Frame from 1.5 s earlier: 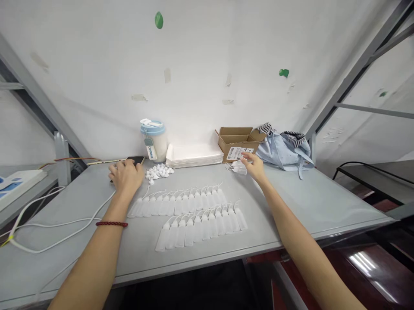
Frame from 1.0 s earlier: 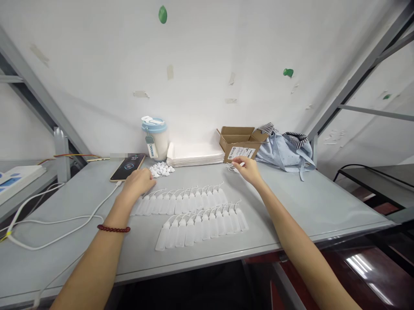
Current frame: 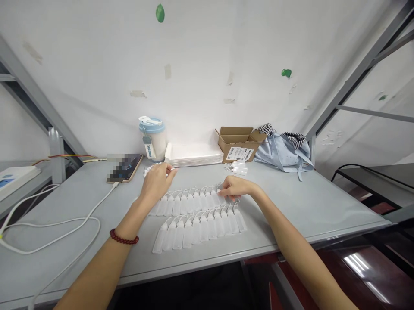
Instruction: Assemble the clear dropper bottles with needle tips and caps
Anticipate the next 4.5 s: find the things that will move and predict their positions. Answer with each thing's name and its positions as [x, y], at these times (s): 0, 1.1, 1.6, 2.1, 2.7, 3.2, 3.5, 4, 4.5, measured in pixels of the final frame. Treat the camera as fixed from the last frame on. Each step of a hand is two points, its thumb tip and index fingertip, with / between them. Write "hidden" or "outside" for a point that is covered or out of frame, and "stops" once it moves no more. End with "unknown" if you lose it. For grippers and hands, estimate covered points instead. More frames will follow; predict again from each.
clear dropper bottle: [220, 195] [213, 180] stops
small white needle-tip cap: [173, 170] [202, 179] [200, 176] [202, 179] stops
left hand: [175, 168]/[171, 170] [204, 180]/[205, 178] [202, 177]/[203, 176] [204, 179]/[203, 182] [203, 180]/[205, 180] [205, 178]/[200, 176] [205, 178]/[202, 181] [205, 177]/[202, 190] [204, 179]/[201, 192]
right hand: [221, 194]/[230, 199] [211, 184]/[215, 181] [208, 183]/[208, 180] [210, 181]/[203, 181] [204, 184]/[207, 179] [205, 182]/[208, 178] stops

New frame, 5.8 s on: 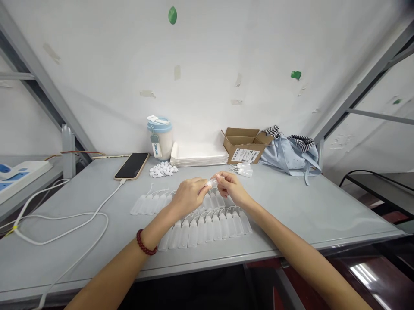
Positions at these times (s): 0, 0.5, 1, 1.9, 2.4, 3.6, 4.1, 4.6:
clear dropper bottle: [215, 183] [226, 165] [243, 163] [237, 170] [236, 170] [234, 173] hidden hidden
clear dropper bottle: [220, 200] [220, 200] [220, 200] [220, 200] [220, 200] [223, 193] [220, 181] [218, 182]
small white needle-tip cap: [210, 183] [220, 165] [238, 163] hidden hidden hidden hidden hidden
small white needle-tip cap: hidden hidden hidden hidden [175, 169] [187, 175] [203, 180] [206, 179]
left hand: [210, 185]/[207, 196] [184, 172]/[187, 169] [166, 173]/[171, 170] [164, 175]/[169, 172] [172, 172]/[174, 169] [188, 176]/[190, 175] [206, 180]/[204, 178] [208, 179]/[207, 177]
right hand: [216, 174]/[216, 182] [229, 163]/[227, 164] [245, 164]/[244, 161] [233, 170]/[234, 168] [232, 171]/[233, 170] [224, 194]/[229, 196] [218, 183]/[217, 181] [214, 185]/[215, 183]

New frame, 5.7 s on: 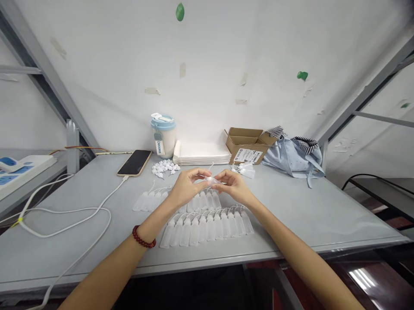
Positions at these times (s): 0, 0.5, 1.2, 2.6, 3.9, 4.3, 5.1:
clear dropper bottle: [217, 182] [217, 181] [217, 182] [220, 181] [233, 170] [231, 171] [227, 172]
small white needle-tip cap: [210, 180] [210, 179] [209, 180] [212, 180] [227, 168] hidden hidden
left hand: [212, 181]/[210, 178] [211, 175]/[207, 183] [213, 178]/[206, 188] [215, 178]/[210, 191] [172, 174]/[175, 171] [173, 173]/[176, 170] [174, 176]/[176, 178]
right hand: [213, 187]/[217, 182] [212, 186]/[218, 181] [213, 185]/[216, 182] [214, 184]/[217, 180] [232, 172]/[229, 170] [221, 179]/[222, 181] [217, 198]/[228, 202]

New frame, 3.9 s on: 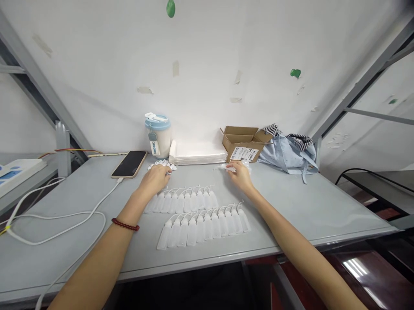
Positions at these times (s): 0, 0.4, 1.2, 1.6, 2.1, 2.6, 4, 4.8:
clear dropper bottle: [213, 199] [213, 199] [213, 200] [214, 198] [216, 174] [213, 174] stops
small white needle-tip cap: hidden hidden hidden [174, 174] [179, 173] [196, 169] [206, 173] [207, 171]
left hand: [168, 174]/[171, 172] [169, 173]/[173, 170] [170, 176]/[173, 178] [170, 176]/[172, 178] [179, 175]/[179, 177] [198, 170]/[197, 170] [207, 175]/[206, 178] [208, 171]/[213, 173]
right hand: [228, 171]/[225, 169] [218, 178]/[218, 180] [214, 197]/[225, 200] [214, 196]/[224, 200] [215, 174]/[218, 178] [210, 175]/[209, 174] [212, 179]/[210, 173] [213, 177]/[212, 172]

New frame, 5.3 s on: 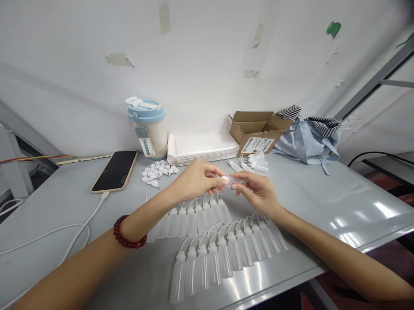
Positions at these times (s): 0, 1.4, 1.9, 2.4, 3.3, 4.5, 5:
left hand: [231, 181]/[230, 184] [234, 177]/[230, 182] [233, 180]/[233, 189] [235, 174]/[227, 193] [232, 177]/[226, 195] [235, 181]/[231, 195] [234, 185]/[222, 195]
right hand: [232, 185]/[229, 179] [237, 180]/[231, 177] [237, 178]/[231, 179] [234, 184]/[235, 179] [240, 174]/[241, 188] [241, 171]/[244, 186] [242, 170]/[249, 187]

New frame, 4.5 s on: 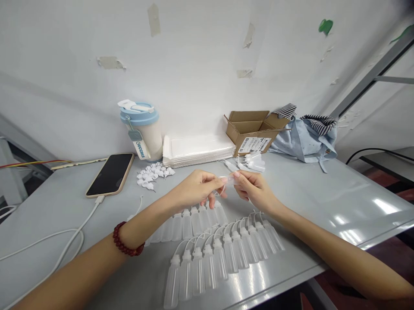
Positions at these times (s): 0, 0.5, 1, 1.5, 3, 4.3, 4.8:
clear dropper bottle: [231, 179] [231, 179] [232, 182] [232, 181] [217, 173] stops
clear dropper bottle: [220, 213] [220, 213] [220, 213] [220, 213] [220, 213] [225, 195] [221, 202]
small white needle-tip cap: [223, 179] [222, 179] [223, 182] [223, 183] hidden [211, 176] [211, 176]
small white needle-tip cap: hidden hidden hidden hidden [163, 177] [185, 198] [200, 205]
left hand: [229, 182]/[226, 197] [228, 187]/[216, 196] [228, 181]/[221, 197] [227, 186]/[223, 195] [164, 179]/[167, 175] [186, 200]/[187, 195] [201, 205]/[204, 202]
right hand: [235, 172]/[239, 187] [236, 170]/[244, 187] [234, 173]/[241, 190] [233, 173]/[241, 188] [227, 192]/[230, 198] [225, 197]/[237, 201] [223, 200]/[219, 209]

